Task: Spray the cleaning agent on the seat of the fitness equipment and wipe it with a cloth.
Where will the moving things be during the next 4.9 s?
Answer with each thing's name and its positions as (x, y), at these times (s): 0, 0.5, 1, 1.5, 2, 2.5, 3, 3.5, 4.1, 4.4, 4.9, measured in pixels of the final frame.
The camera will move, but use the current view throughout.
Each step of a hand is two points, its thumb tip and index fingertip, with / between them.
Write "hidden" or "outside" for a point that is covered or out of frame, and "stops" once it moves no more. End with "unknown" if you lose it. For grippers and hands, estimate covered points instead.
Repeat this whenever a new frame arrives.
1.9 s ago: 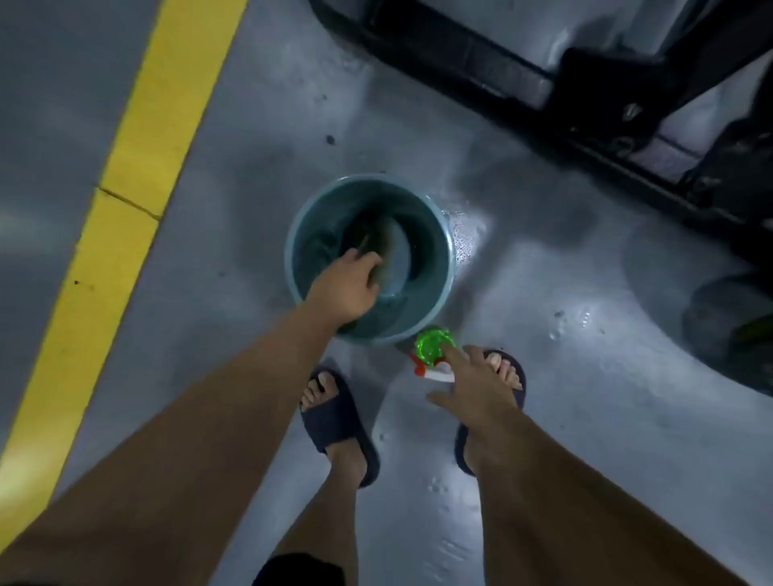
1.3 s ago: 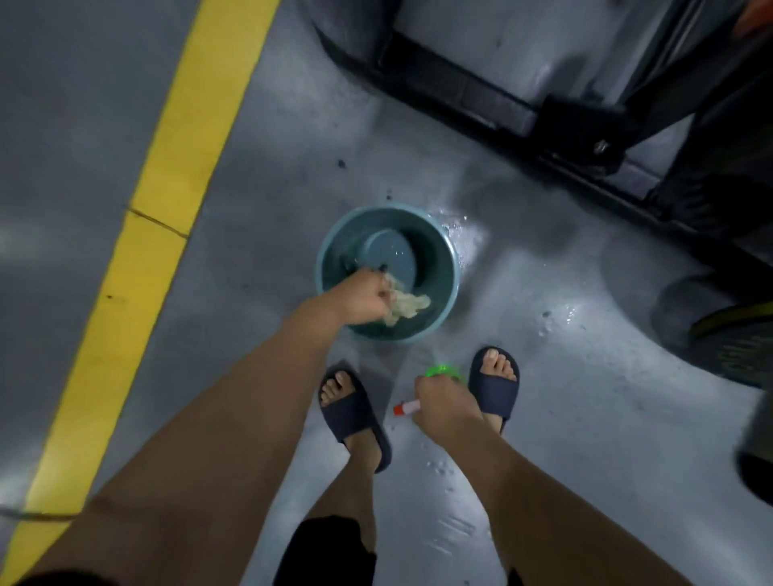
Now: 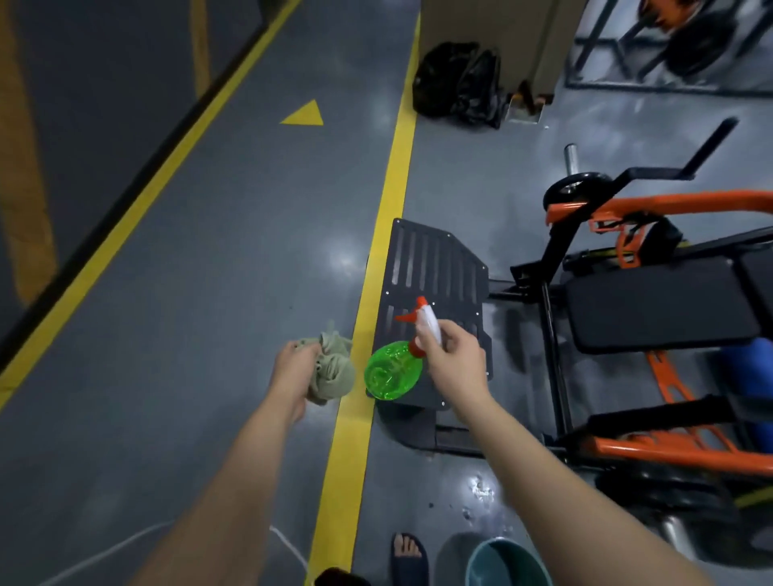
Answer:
light green cloth: (330, 369) (443, 271) (643, 243) (638, 215) (696, 189) (704, 181) (747, 190) outside outside outside (742, 257)
green spray bottle: (400, 360) (501, 248) (725, 374) (689, 350) (670, 316) (620, 308) (676, 328) outside outside outside outside
left hand: (323, 352)/(333, 351) (465, 261)/(469, 263) (646, 228)/(655, 227) (644, 197)/(643, 200) (715, 175)/(709, 184) (723, 176)/(721, 180) outside/(771, 196) outside outside outside (763, 250)/(757, 255)
right hand: (421, 319)/(417, 336) (553, 193)/(538, 199) outside (748, 291)/(733, 287) (722, 273)/(711, 280) (665, 269)/(657, 281) (747, 289)/(745, 300) outside outside outside (736, 264)/(770, 270)

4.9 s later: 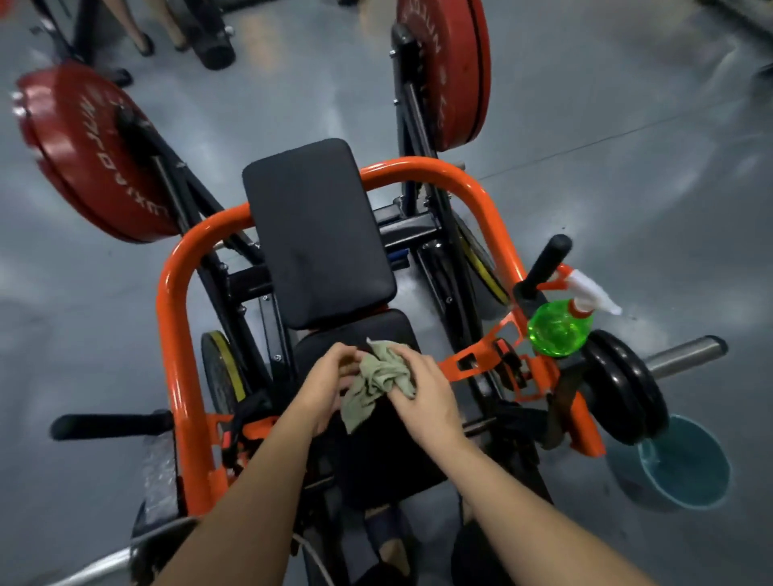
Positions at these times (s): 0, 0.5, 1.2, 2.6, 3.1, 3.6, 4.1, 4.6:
light green cloth: (377, 378) (393, 347) (405, 362) (366, 316) (408, 371) (371, 338) (404, 385) (381, 322)
left hand: (358, 353)/(373, 362) (340, 349)/(328, 330) (348, 370)/(330, 349) stops
right hand: (391, 385)/(392, 346) (392, 365)/(393, 330) (398, 388)/(399, 357) (361, 328)/(358, 304) (398, 389)/(393, 373) (362, 345)/(359, 329) (399, 392)/(394, 371) (375, 335)/(377, 313)

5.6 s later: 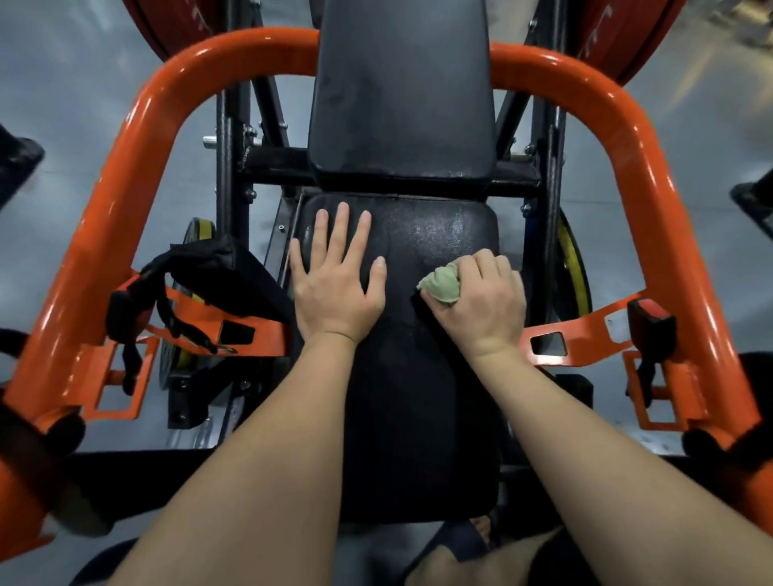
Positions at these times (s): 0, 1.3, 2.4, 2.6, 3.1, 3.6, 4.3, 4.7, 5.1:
light green cloth: (443, 283) (447, 278) (442, 298) (441, 378) (425, 477) (406, 366) (430, 384) (406, 420) (402, 480)
left hand: (375, 260)/(359, 216) (385, 360)/(284, 311) stops
right hand: (427, 276)/(460, 277) (434, 284)/(469, 276) (432, 292)/(469, 299) (435, 361)/(467, 372) (433, 438)/(446, 456) (405, 350)/(433, 364) (438, 357)/(441, 359) (393, 423)/(425, 410) (412, 452)/(411, 445)

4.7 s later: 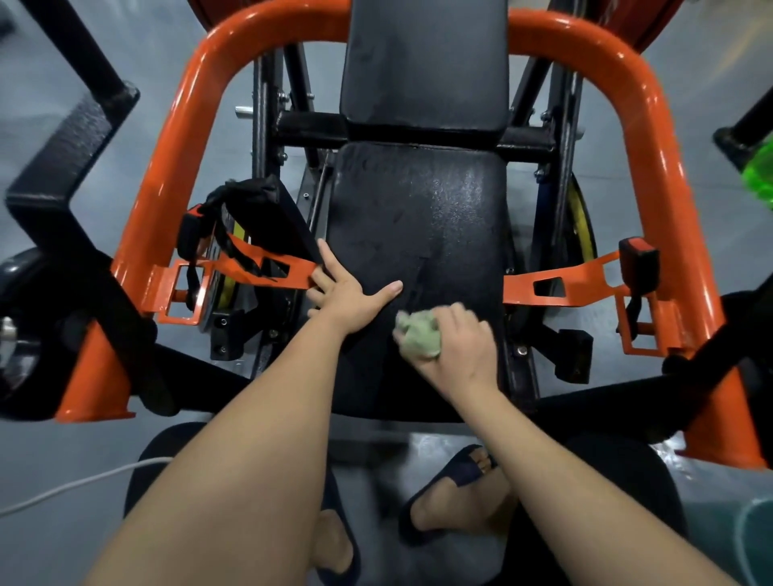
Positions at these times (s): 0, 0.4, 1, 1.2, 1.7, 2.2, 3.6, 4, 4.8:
light green cloth: (418, 335) (414, 385) (438, 272) (427, 352) (444, 178) (432, 236) (463, 282) (336, 166) (432, 274)
left hand: (401, 285)/(318, 242) (400, 283)/(319, 242) (401, 284)/(318, 242) (400, 284)/(317, 241) (395, 281)/(318, 243) (386, 266)/(316, 242) (349, 260)/(321, 255) stops
right hand: (407, 336)/(434, 328) (422, 364)/(422, 357) (440, 272)/(462, 269) (433, 360)/(451, 354) (453, 191)/(467, 169) (429, 243)/(453, 243) (470, 278)/(485, 283) (342, 169)/(351, 154) (449, 267)/(461, 274)

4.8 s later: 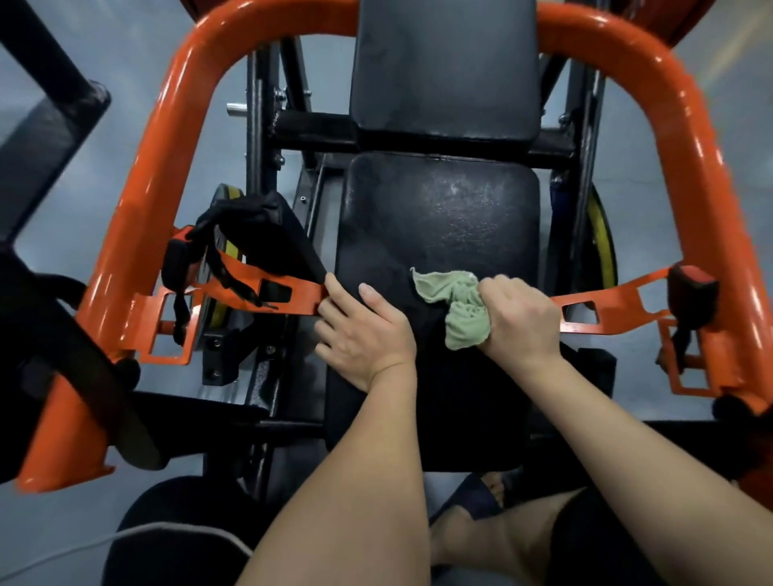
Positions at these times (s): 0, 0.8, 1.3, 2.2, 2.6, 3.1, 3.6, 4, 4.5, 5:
light green cloth: (459, 304) (379, 207) (490, 165) (484, 236) (472, 285) (473, 239) (456, 295) (475, 224) (430, 329) (487, 214)
left hand: (365, 287)/(333, 279) (365, 288)/(332, 279) (366, 289)/(335, 279) (363, 288)/(331, 277) (365, 292)/(334, 281) (363, 287)/(330, 279) (362, 289)/(333, 285) (363, 289)/(333, 282) (367, 290)/(330, 281) (345, 322)/(337, 313)
right hand: (478, 296)/(493, 306) (385, 225)/(410, 222) (506, 155)/(525, 164) (485, 246)/(510, 248) (469, 303)/(495, 306) (479, 255)/(500, 237) (463, 315)/(473, 301) (479, 235)/(495, 217) (431, 365)/(431, 331) (497, 225)/(497, 199)

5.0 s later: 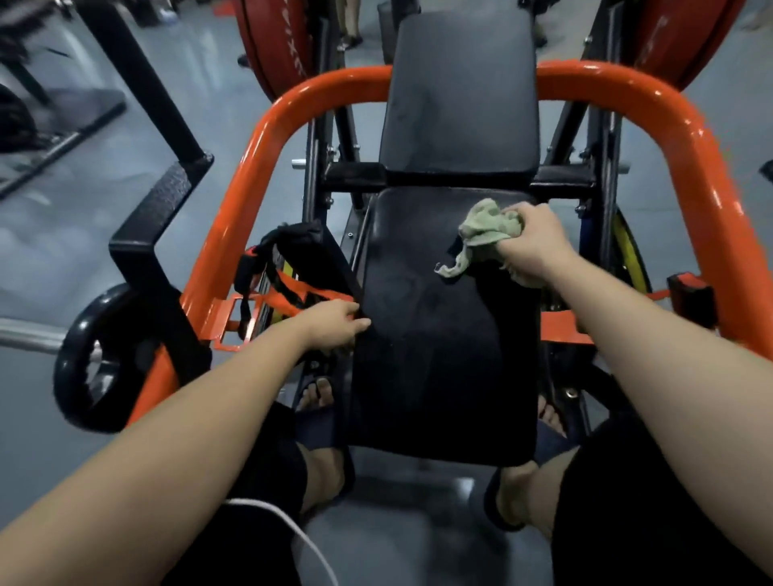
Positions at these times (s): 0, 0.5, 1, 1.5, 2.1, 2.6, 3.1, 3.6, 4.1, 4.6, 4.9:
light green cloth: (488, 232) (403, 340) (432, 270) (428, 269) (367, 281) (394, 304) (421, 270) (379, 339) (448, 278) (424, 313) (424, 303)
left hand: (370, 322)/(365, 317) (375, 303)/(359, 328) (373, 298)/(354, 328) (292, 307)/(303, 307) (375, 340)/(370, 322) (368, 340)/(368, 310) (350, 322)/(358, 313) (344, 315)/(359, 319) (365, 310)/(357, 306) (378, 313)/(356, 305) (376, 313)/(357, 307)
right hand: (494, 239)/(499, 220) (430, 334)/(409, 311) (455, 286)/(462, 250) (445, 283)/(455, 248) (390, 290)/(384, 264) (417, 333)/(403, 308) (437, 277)/(437, 248) (411, 357)/(377, 331) (453, 298)/(476, 270) (424, 323)/(435, 290) (419, 328)/(430, 298)

